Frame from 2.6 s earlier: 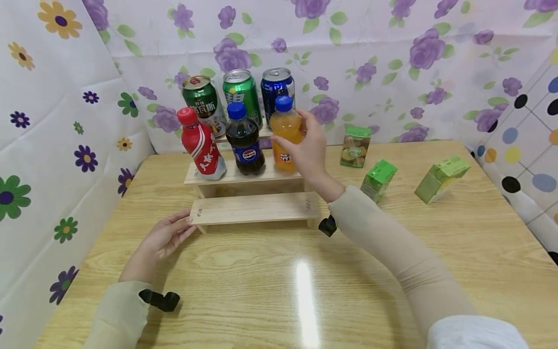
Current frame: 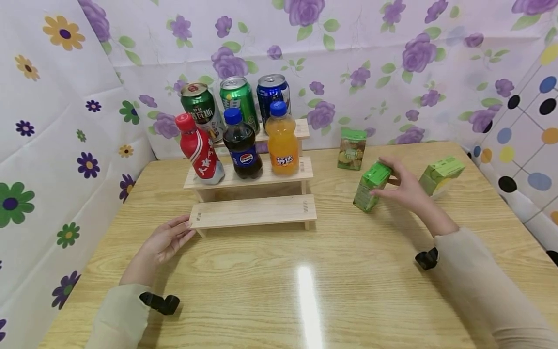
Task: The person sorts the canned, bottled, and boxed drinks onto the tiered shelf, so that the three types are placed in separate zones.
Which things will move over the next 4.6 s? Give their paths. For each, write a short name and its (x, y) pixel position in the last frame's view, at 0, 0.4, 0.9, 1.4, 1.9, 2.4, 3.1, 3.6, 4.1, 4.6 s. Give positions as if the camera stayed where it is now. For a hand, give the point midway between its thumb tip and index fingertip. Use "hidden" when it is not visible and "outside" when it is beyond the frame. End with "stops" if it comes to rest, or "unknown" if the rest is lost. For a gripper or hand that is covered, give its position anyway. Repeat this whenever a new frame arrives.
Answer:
bright green juice box: (371, 186) (373, 187) (367, 196) (361, 206) (363, 210) (353, 223) (310, 231) (276, 217) (244, 207) (220, 196)
right hand: (369, 175) (375, 176) (370, 184) (365, 196) (367, 204) (357, 215) (317, 221) (284, 210) (253, 198) (230, 190)

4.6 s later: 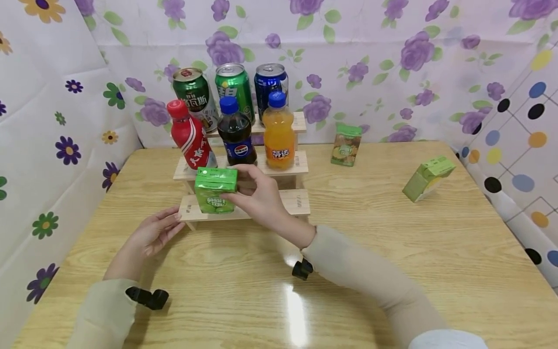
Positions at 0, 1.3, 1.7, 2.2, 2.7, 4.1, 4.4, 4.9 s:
bright green juice box: (215, 190) (199, 195) stops
right hand: (224, 183) (206, 185) (203, 184) (201, 186) (212, 189) (332, 145) (345, 137) (349, 132)

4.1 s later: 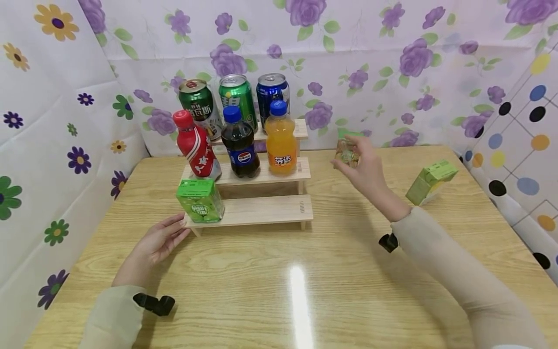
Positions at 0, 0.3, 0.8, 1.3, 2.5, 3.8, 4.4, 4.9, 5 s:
green and brown juice box: (347, 150) (347, 150) (347, 151) (348, 151) (349, 160) (353, 182) (351, 188) (334, 189) (328, 189)
right hand: (333, 151) (346, 142) (350, 137) (349, 140) (350, 155) (356, 174) (353, 179) (337, 180) (331, 181)

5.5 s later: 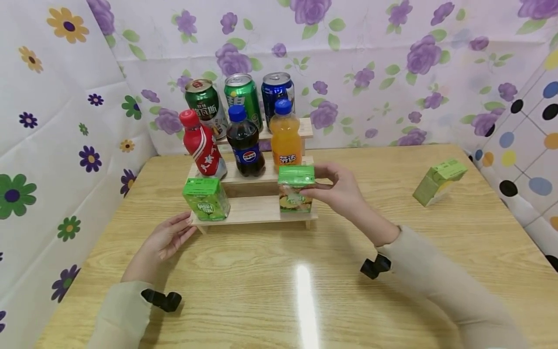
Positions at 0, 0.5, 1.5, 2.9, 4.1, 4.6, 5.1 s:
green and brown juice box: (296, 189) (262, 190) (246, 196) stops
right hand: (300, 180) (268, 181) (251, 184) (305, 174) (405, 156) (436, 156) (444, 160)

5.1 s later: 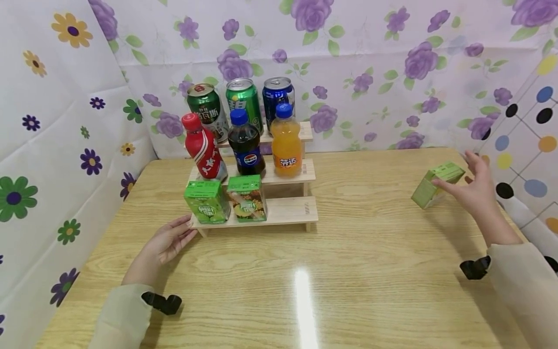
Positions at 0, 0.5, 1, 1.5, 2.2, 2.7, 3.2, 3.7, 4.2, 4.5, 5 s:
pale green and yellow drink carton: (437, 185) (436, 185) (432, 187) (424, 192) (402, 205) (395, 207) (385, 208) (360, 207) (337, 201) (324, 193) (304, 188)
right hand: (442, 163) (438, 168) (437, 173) (426, 182) (410, 195) (402, 201) (393, 203) (373, 200) (350, 194) (336, 187) (314, 181)

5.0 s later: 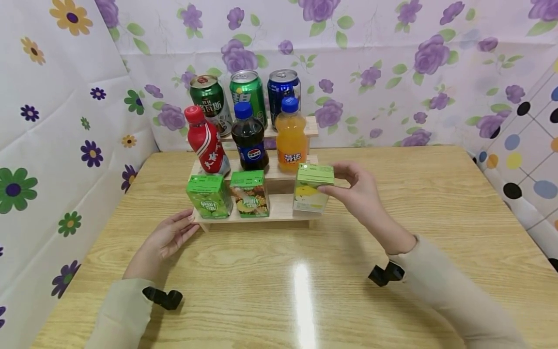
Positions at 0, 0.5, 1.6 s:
pale green and yellow drink carton: (312, 188) (299, 191) (293, 192)
right hand: (319, 178) (305, 181) (298, 180)

